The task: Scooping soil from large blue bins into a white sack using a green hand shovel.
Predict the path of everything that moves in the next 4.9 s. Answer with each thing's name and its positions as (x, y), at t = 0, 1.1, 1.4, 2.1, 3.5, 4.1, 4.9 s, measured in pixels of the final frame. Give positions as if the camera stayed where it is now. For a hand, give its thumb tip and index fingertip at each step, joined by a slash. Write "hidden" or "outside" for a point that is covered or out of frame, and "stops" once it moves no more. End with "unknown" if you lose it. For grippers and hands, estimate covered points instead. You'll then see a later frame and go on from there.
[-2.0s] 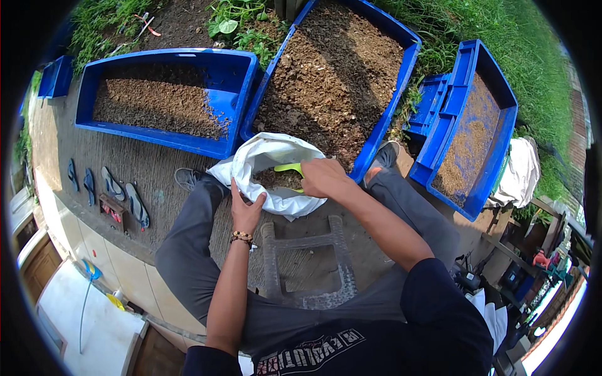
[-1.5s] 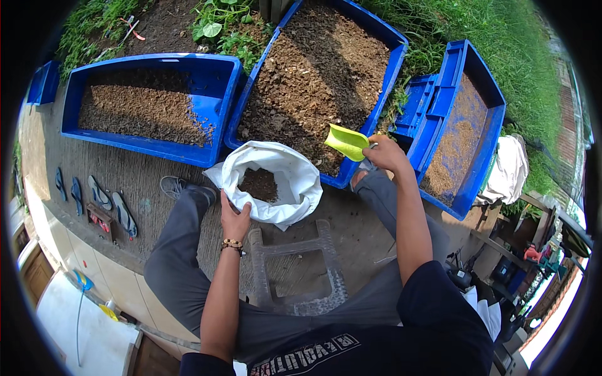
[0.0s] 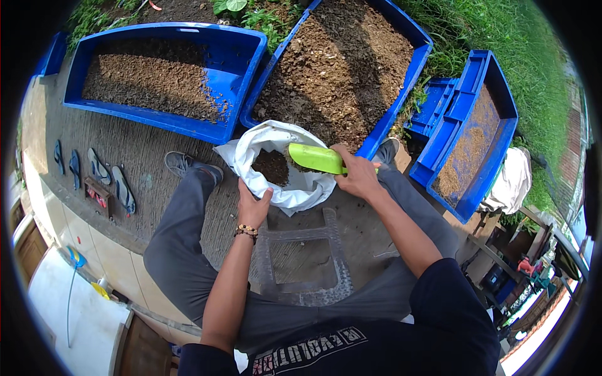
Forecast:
green plastic hand shovel: (320, 159) (355, 83) (355, 105) (346, 110) (337, 148) (367, 139) (357, 108)
right hand: (345, 171)/(339, 149) (351, 100)/(360, 87) (356, 122)/(358, 113) (341, 133)/(363, 109) (351, 149)/(339, 137) (376, 137)/(370, 142) (368, 104)/(352, 111)

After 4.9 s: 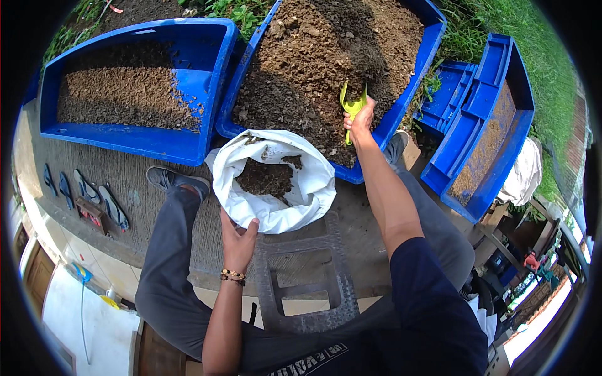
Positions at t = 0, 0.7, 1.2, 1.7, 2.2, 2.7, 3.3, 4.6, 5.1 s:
green plastic hand shovel: (354, 100) (372, 106) (299, 165) (405, 49) (360, 76) (276, 190) (382, 11) (286, 180) (390, 80)
left hand: (253, 222)/(231, 202) (259, 215)/(231, 193) (255, 210)/(231, 189) (237, 234)/(217, 211) (244, 226)/(226, 203) (248, 220)/(228, 197) (249, 229)/(229, 204) (251, 222)/(229, 198) (251, 233)/(242, 205)
right hand: (368, 95)/(348, 104) (393, 115)/(377, 122) (313, 189)/(328, 157) (389, 55)/(401, 59) (376, 82)/(360, 87) (297, 204)/(297, 173) (380, 22)/(393, 20) (310, 195)/(303, 168) (385, 92)/(402, 89)

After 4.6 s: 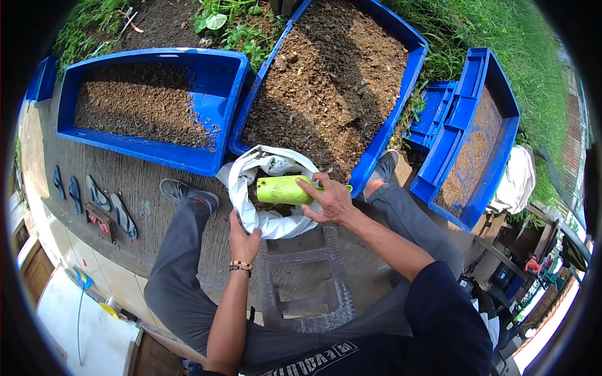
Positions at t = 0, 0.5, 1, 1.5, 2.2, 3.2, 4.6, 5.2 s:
green plastic hand shovel: (287, 190) (378, 103) (338, 123) (331, 155) (336, 154) (308, 179) (349, 123) (280, 202)
white sack: (273, 191) (278, 193) (280, 195) (278, 202) (268, 202) (267, 202) (275, 202) (269, 201)
left hand: (256, 229)/(236, 208) (256, 239)/(248, 213) (261, 215)/(239, 200) (247, 201)/(244, 176) (236, 206)/(225, 180) (240, 186)/(230, 177) (247, 218)/(223, 198) (244, 213)/(236, 200)
right hand: (308, 204)/(302, 179) (373, 114)/(389, 110) (348, 125)/(336, 130) (348, 174)/(344, 149) (353, 153)/(344, 162) (325, 192)/(327, 170) (354, 124)/(341, 126) (294, 218)/(294, 197)

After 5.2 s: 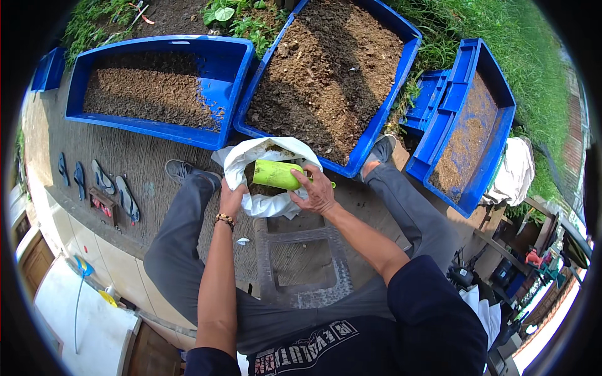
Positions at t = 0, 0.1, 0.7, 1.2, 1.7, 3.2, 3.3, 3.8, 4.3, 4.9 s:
green plastic hand shovel: (279, 175) (290, 154) (359, 103) (329, 105) (292, 162) (337, 81) (345, 82) (289, 166) (347, 90) (360, 41)
left hand: (244, 188)/(237, 177) (240, 189)/(232, 178) (195, 225)/(182, 200) (155, 251)/(145, 238) (159, 243)/(149, 233) (154, 251)/(147, 242) (157, 246)/(149, 237) (158, 244)/(149, 235) (156, 247)/(148, 238) (153, 253)/(146, 243)
right hand: (292, 192)/(293, 169) (296, 175)/(308, 150) (348, 110)/(366, 112) (343, 108)/(328, 113) (306, 178)/(309, 153) (349, 82)/(335, 85) (360, 83)/(343, 89) (301, 180)/(302, 153) (339, 106)/(362, 95) (359, 50)/(369, 48)

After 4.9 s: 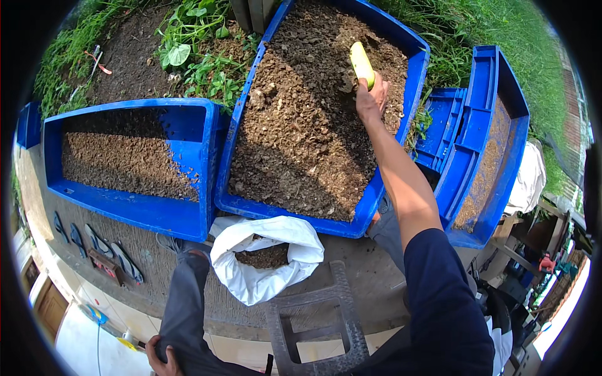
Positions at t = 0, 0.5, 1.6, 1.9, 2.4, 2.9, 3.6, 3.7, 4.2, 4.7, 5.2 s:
green plastic hand shovel: (362, 65) (361, 119) (290, 260) (297, 279) (421, 226) (389, 76) (344, 100) (356, 109) (355, 189) (277, 265) (391, 161)
left hand: (169, 347)/(159, 337) (170, 341)/(160, 332) (171, 328)/(159, 318) (171, 329)/(158, 320) (179, 326)/(165, 316) (193, 338)/(182, 329) (226, 349)/(217, 345) (227, 344)/(218, 340) (221, 337)/(212, 335) (228, 336)/(219, 334) (235, 334)/(226, 333)
right hand: (362, 78)/(373, 72) (379, 120)/(362, 125) (289, 257)/(288, 254) (297, 280)/(296, 270) (415, 251)/(427, 213) (395, 102)/(407, 84) (353, 124)/(355, 102) (362, 137)/(364, 116) (372, 214)/(357, 190) (284, 283)/(291, 282) (381, 186)/(398, 173)

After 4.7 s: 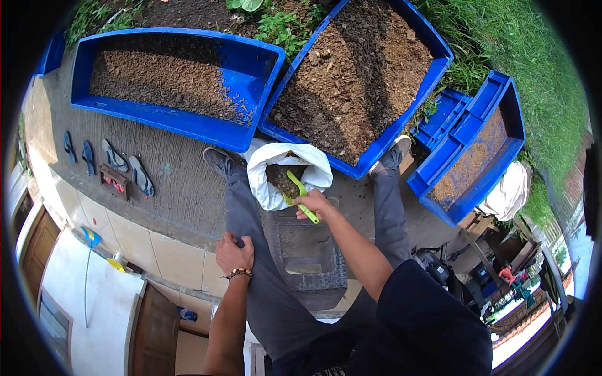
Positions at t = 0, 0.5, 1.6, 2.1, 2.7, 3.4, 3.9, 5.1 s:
green plastic hand shovel: (290, 186) (392, 129) (333, 165) (289, 203) (401, 74) (359, 81) (352, 141) (379, 142)
left hand: (242, 239)/(233, 238) (246, 239)/(238, 238) (242, 239)/(235, 239) (244, 238)/(237, 239) (242, 243)/(236, 244) (254, 241)/(248, 242) (250, 240)/(244, 242) (262, 235)/(256, 236)
right hand: (293, 201)/(297, 203) (380, 144)/(395, 140) (352, 180)/(338, 160) (287, 206)/(288, 212) (395, 91)/(413, 82) (370, 99)/(371, 78) (368, 153)/(358, 136) (368, 151)/(385, 150)

